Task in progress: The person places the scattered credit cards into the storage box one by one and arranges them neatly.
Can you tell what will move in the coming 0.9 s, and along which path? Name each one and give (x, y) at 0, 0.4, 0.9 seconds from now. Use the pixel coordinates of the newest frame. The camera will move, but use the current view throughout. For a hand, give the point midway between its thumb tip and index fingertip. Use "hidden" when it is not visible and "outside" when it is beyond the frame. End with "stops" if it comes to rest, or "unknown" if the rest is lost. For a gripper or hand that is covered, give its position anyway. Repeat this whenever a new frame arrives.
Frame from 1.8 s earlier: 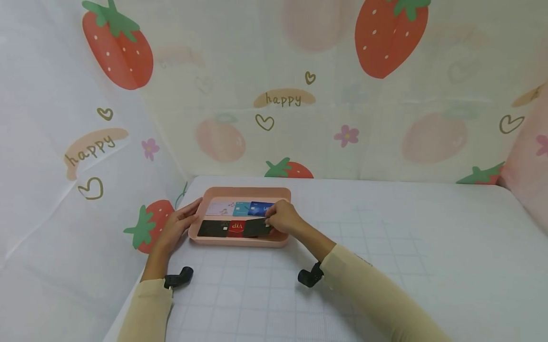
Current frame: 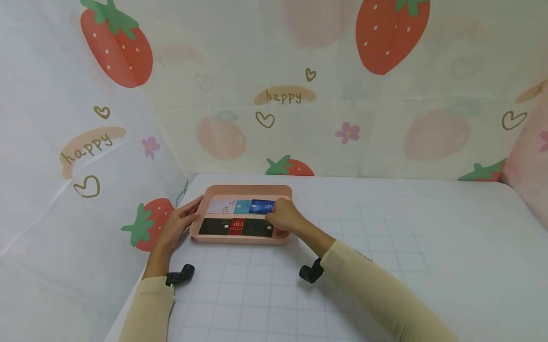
right hand: (268, 218) (264, 216) (261, 207)

